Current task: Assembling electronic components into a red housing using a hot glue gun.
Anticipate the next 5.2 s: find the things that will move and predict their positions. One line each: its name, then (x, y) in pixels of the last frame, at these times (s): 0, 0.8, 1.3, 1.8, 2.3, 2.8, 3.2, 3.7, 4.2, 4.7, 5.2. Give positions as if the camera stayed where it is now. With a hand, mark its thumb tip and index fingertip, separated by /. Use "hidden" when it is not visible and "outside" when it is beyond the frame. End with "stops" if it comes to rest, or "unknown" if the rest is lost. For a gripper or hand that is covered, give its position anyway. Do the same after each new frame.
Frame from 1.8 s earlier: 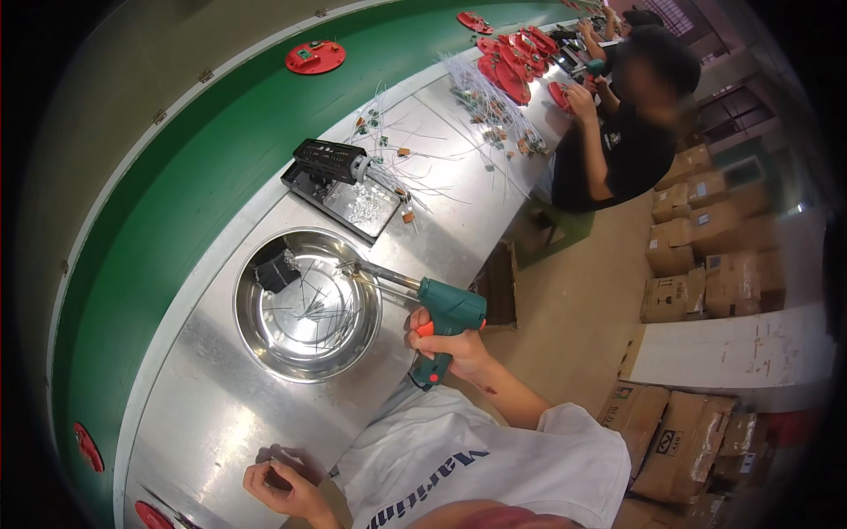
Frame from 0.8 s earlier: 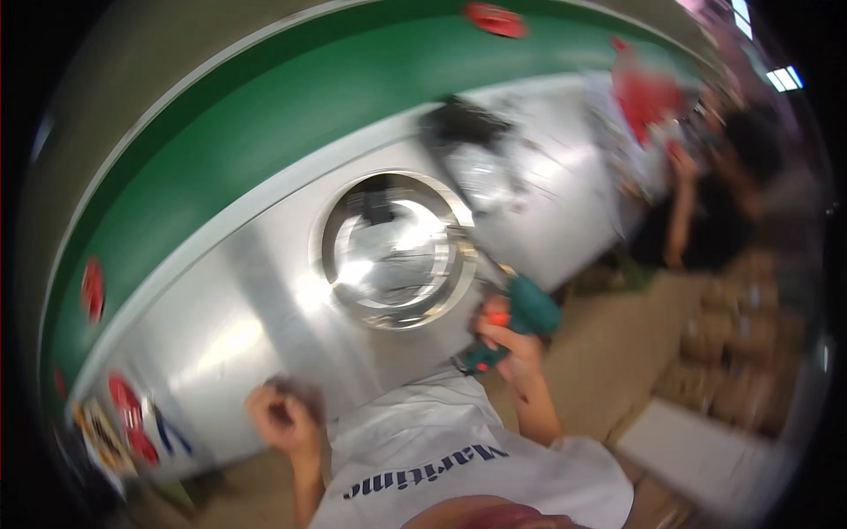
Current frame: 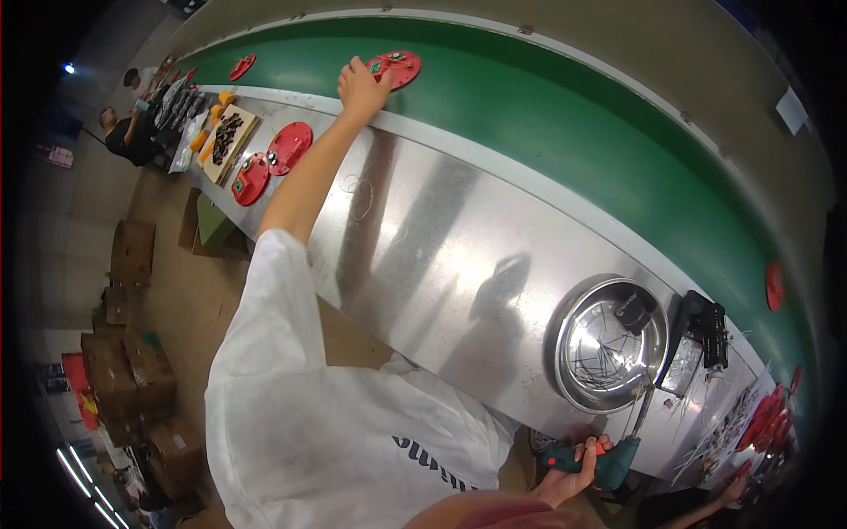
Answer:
green soldering gun: (614, 463) (610, 465) (591, 457) (553, 404) (553, 405) (559, 399) (556, 397) (567, 438) (560, 455) (560, 459) (573, 467)
red round housing with circuit board: (393, 71) (505, 360) stops
left hand: (392, 74)/(364, 64) (474, 355)/(511, 335) (483, 381)/(486, 376) (480, 394)/(492, 386) (482, 404)/(494, 396) (485, 398)/(493, 393) (485, 397)/(493, 393) (492, 365)/(494, 361) stops
right hand: (588, 448)/(604, 442) (580, 450)/(600, 444) (544, 443)/(582, 428) (502, 398)/(526, 386) (502, 397)/(527, 387) (513, 398)/(532, 382) (513, 396)/(528, 383) (539, 429)/(549, 410) (524, 451)/(534, 438) (522, 453)/(530, 442) (547, 469)/(558, 442)

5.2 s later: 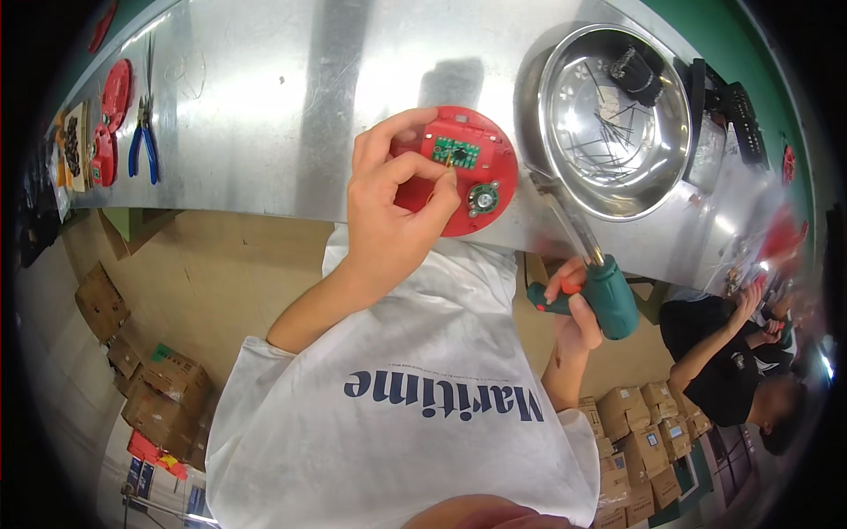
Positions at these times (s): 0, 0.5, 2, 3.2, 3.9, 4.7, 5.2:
green soldering gun: (607, 294) (645, 289) (652, 289) (641, 284) (639, 284) (590, 223) (613, 244)
red round housing with circuit board: (453, 169) (467, 173) outside outside outside hidden hidden
red round housing with circuit board: hidden hidden hidden (461, 95) (404, 167) stops
short thin black wire: hidden hidden hidden hidden hidden (499, 226) (477, 222)
left hand: (448, 179)/(444, 180) (434, 175)/(429, 179) outside (415, 90)/(469, 49) (567, 73)/(585, 75) (478, 230)/(484, 219) (473, 133)/(473, 118)
right hand: (576, 302)/(579, 260) (628, 286)/(626, 263) (640, 284)/(630, 265) (625, 281)/(622, 257) (625, 278)/(618, 258) (513, 226)/(549, 194) (535, 234)/(576, 209)

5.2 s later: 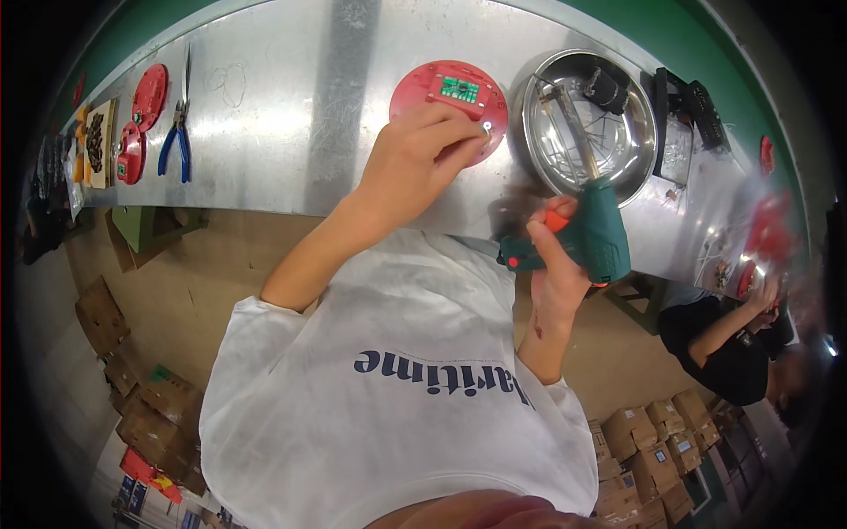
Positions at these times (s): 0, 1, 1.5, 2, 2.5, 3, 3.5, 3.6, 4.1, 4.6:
green soldering gun: (597, 229) (555, 195) (534, 180) (533, 178) (528, 176) (532, 175) (540, 179) (556, 194) (571, 253) (572, 257)
short thin black wire: (480, 215) (442, 209) (458, 202) (460, 201) (461, 204) (459, 201) (459, 194) (439, 173) (441, 164) (441, 164)
left hand: (475, 143)/(475, 132) (424, 217)/(433, 208) (443, 218)/(447, 206) (445, 215)/(448, 207) (449, 217)/(451, 208) (448, 215)/(449, 209) (440, 208)/(444, 199) (432, 186)/(436, 177) (435, 174)/(434, 167) (433, 173)/(434, 167)
right hand: (530, 227)/(563, 203) (488, 211)/(512, 182) (469, 207)/(490, 172) (473, 201)/(489, 173) (473, 197)/(483, 173) (471, 198)/(484, 172) (484, 196)/(495, 172) (505, 202)/(509, 180) (533, 264)/(529, 251) (533, 262)/(530, 252)

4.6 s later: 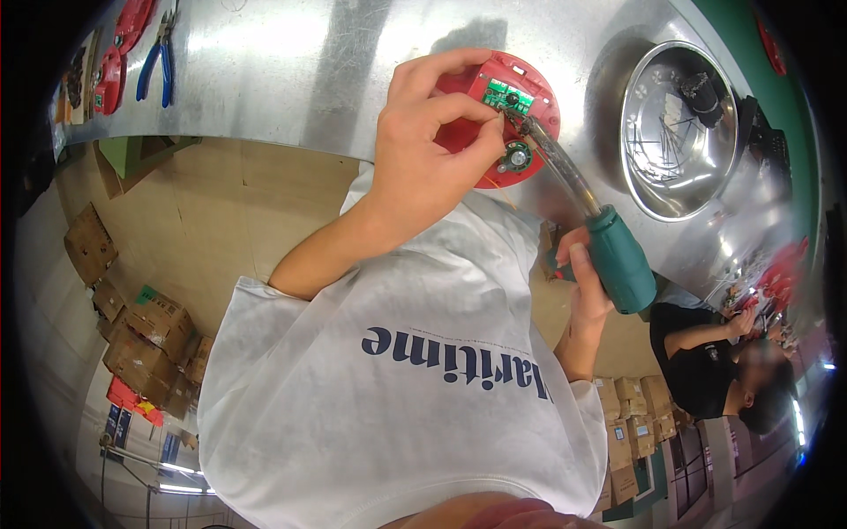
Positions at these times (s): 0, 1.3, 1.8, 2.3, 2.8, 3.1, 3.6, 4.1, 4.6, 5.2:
green soldering gun: (617, 255) (673, 287) (668, 280) (671, 274) (676, 285) (669, 288) (663, 282) (662, 283) (651, 272) (663, 280)
red round housing with circuit board: (494, 119) (479, 117) (503, 37) hidden hidden hidden hidden hidden hidden hidden
red round housing with circuit board: hidden hidden hidden hidden hidden hidden outside (562, 76) stops
left hand: (492, 124)/(495, 117) (473, 117)/(481, 100) (495, 20)/outside unknown
right hand: (575, 248)/(572, 234) (653, 286)/(649, 261) (651, 274)/(646, 255) (657, 268)/(651, 251) (654, 292)/(649, 272) (658, 282)/(651, 265) (652, 285)/(645, 263) (650, 286)/(643, 265) (638, 273)/(632, 248) (650, 281)/(643, 258)

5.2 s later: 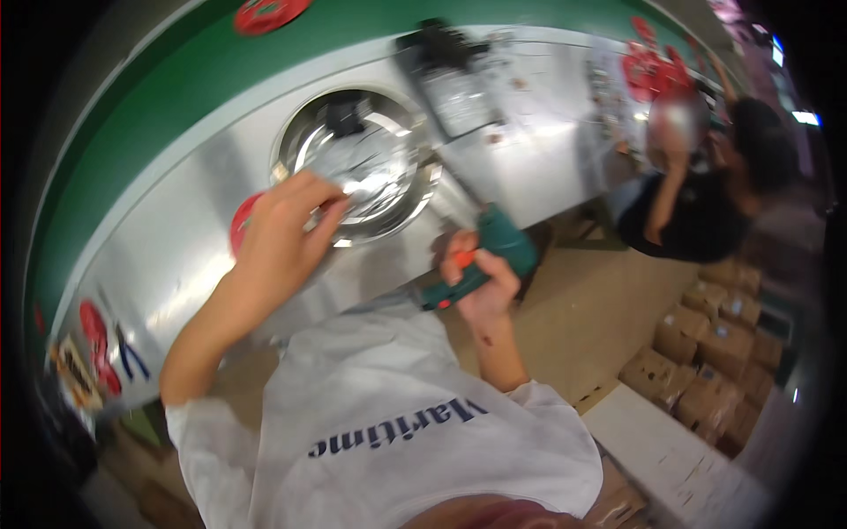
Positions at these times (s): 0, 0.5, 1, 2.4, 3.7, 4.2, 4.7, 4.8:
green soldering gun: (503, 242) (470, 231) (421, 235) (355, 245) (335, 248) (338, 239) (402, 269) (411, 277)
short thin black wire: (351, 197) (386, 259) (360, 288) hidden hidden (305, 289) (288, 265) (287, 264)
left hand: (342, 207)/(342, 200) (365, 280)/(362, 271) (351, 304)/(347, 297) (303, 308)/(301, 291) (296, 307)/(291, 295) (303, 303)/(300, 292) (288, 277)/(284, 272) (288, 275)/(284, 271)
right hand: (487, 258)/(469, 248) (420, 260)/(425, 223) (372, 275)/(377, 234) (316, 289)/(316, 252) (302, 291)/(302, 265) (313, 280)/(312, 258) (377, 293)/(374, 275) (386, 302)/(384, 286)

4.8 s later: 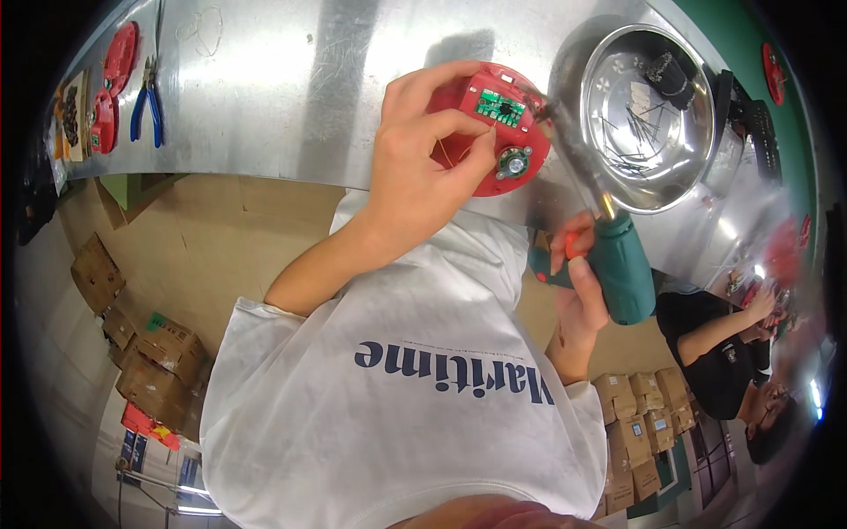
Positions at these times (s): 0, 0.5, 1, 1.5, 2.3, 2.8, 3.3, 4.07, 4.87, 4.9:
green soldering gun: (619, 264) (610, 261) (608, 263) (648, 284) (661, 283) (658, 281) (653, 277) (637, 230) (649, 242) (648, 245)
red round housing with circuit board: (486, 128) (486, 128) (486, 128) (486, 128) (510, 131) (566, 8) hidden hidden hidden hidden
left hand: (486, 139)/(486, 131) (487, 138)/(485, 132) (488, 136)/(486, 131) (486, 135)/(483, 132) (462, 127)/(498, 80) (577, 95)/(600, 87) (582, 118)/(598, 123) (551, 217)/(558, 210) unknown
right hand: (579, 262)/(578, 240) (570, 261)/(566, 245) (565, 255)/(563, 244) (622, 285)/(633, 244) (639, 285)/(635, 260) (640, 280)/(635, 257) (638, 276)/(631, 253) (569, 212)/(602, 187) (598, 226)/(627, 210) (598, 227)/(627, 210)

